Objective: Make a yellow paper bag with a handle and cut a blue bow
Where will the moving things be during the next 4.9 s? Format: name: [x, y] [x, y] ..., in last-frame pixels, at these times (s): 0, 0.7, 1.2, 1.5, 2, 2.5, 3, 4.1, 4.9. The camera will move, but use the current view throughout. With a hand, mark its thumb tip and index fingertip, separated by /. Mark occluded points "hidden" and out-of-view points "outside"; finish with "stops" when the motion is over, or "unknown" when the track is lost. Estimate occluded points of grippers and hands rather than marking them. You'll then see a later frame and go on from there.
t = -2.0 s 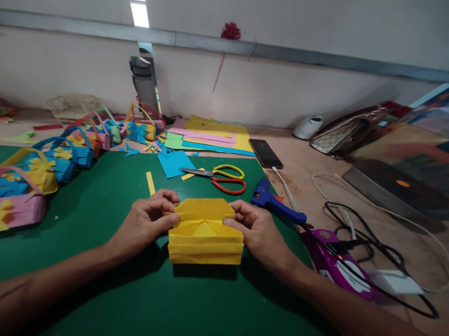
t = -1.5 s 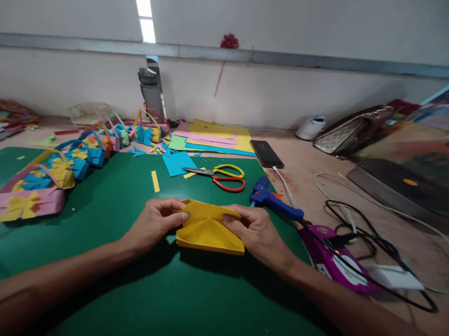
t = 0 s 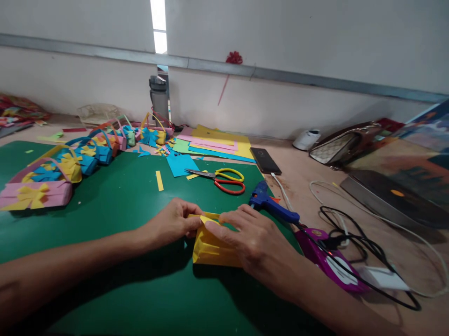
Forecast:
yellow paper bag with handle: [214, 243] [217, 243] [214, 224] [206, 221] [210, 230] [210, 231] [209, 232] [210, 245] [209, 235]
left hand: [208, 222]/[207, 229] [208, 224]/[208, 231] [203, 204]/[195, 215] [188, 201]/[185, 213] [189, 215]/[189, 227] [186, 216]/[188, 226] [188, 211]/[183, 226] [208, 228]/[197, 235] [194, 215]/[180, 217]
right hand: [234, 238]/[204, 224] [230, 236]/[210, 230] [231, 222]/[220, 197] [235, 217]/[224, 203] [238, 223]/[215, 217] [239, 223]/[216, 215] [233, 220]/[218, 222] [227, 228]/[213, 223] [234, 222]/[219, 212]

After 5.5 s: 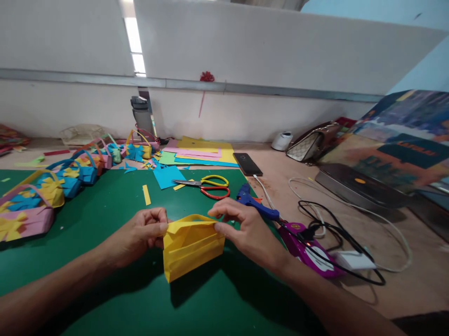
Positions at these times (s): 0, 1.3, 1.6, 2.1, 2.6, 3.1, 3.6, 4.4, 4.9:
yellow paper bag with handle: [193, 246] [188, 236] [187, 239] [187, 242] [189, 240] [194, 245] [194, 247] stops
left hand: [175, 224]/[163, 228] [163, 235]/[162, 244] [160, 229]/[158, 238] [160, 228]/[158, 238] [161, 228]/[164, 234] [168, 229]/[168, 238] [180, 236]/[182, 241] [186, 241]/[191, 249] [187, 235]/[187, 245]
right hand: [217, 223]/[209, 223] [209, 233]/[206, 218] [205, 240]/[197, 203] [209, 233]/[196, 218] [211, 229]/[203, 230] [206, 229]/[200, 233] [207, 229]/[195, 232] [191, 241]/[192, 250] [194, 236]/[196, 245]

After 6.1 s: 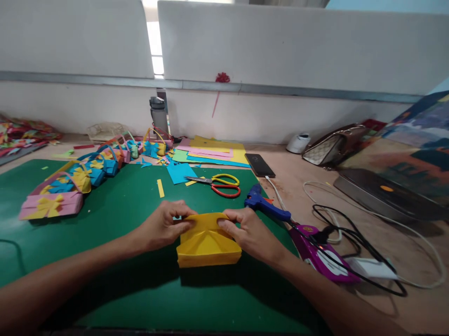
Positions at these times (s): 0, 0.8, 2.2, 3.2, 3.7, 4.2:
yellow paper bag with handle: [208, 241] [200, 256] [199, 248] [196, 267] [198, 262] [196, 259]
left hand: [194, 221]/[198, 226] [191, 232]/[187, 236] [171, 228]/[176, 234] unknown
right hand: [219, 220]/[226, 233] [212, 233]/[216, 239] [217, 231]/[214, 244] [238, 262]/[216, 247] [238, 262]/[217, 247] [236, 255]/[207, 242]

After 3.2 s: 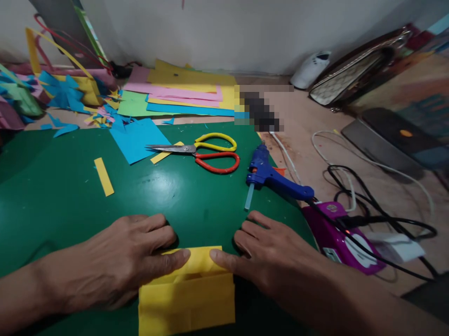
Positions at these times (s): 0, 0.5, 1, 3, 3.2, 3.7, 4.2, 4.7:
right hand: [243, 264]/[212, 251] [243, 264]/[214, 249] [240, 255]/[198, 248] [209, 252]/[170, 248] [209, 248]/[167, 248] [229, 252]/[190, 250] [247, 253]/[218, 246] [239, 259]/[215, 247]

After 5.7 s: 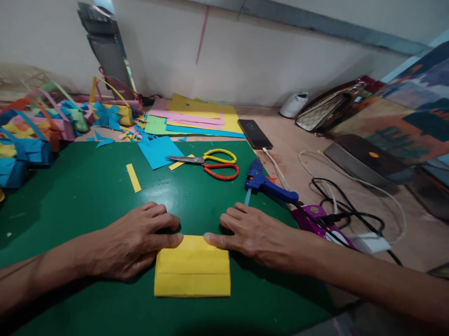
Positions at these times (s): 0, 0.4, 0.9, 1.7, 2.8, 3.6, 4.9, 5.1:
yellow paper bag with handle: [192, 267] [191, 268] [192, 266] [186, 265] [185, 267] [189, 257] [220, 245] [213, 247]
left hand: [161, 245]/[184, 243] [159, 244]/[183, 244] [159, 239]/[172, 246] [156, 237]/[159, 247] [154, 233]/[145, 245] [152, 223]/[146, 232] [187, 323]/[224, 239] outside/[222, 233]
right hand: [232, 239]/[205, 237] [239, 230]/[237, 233] [219, 241]/[226, 243] [185, 238]/[196, 235] [172, 238]/[184, 234] [206, 225]/[198, 228] [237, 218]/[223, 220] [236, 213]/[221, 209]

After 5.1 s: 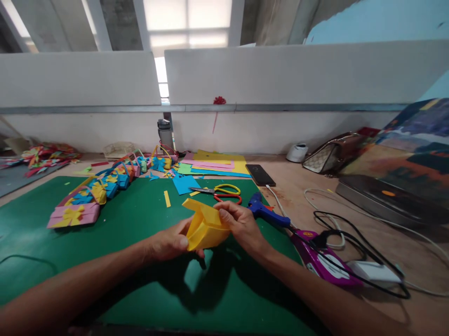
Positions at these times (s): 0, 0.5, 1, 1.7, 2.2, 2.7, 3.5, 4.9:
yellow paper bag with handle: [206, 226] [205, 229] [206, 220] [207, 214] stops
left hand: [188, 248]/[214, 225] [198, 250]/[208, 201] [199, 243]/[212, 211] [191, 221]/[191, 225] [183, 222]/[182, 226] [186, 214]/[181, 226] [185, 223]/[181, 226] [193, 224]/[191, 233]
right hand: [218, 206]/[215, 211] [198, 253]/[203, 249] [200, 242]/[202, 242] [197, 229]/[198, 235] [199, 227]/[201, 233] [200, 229]/[202, 236] [200, 228]/[201, 232] [198, 230]/[201, 237]

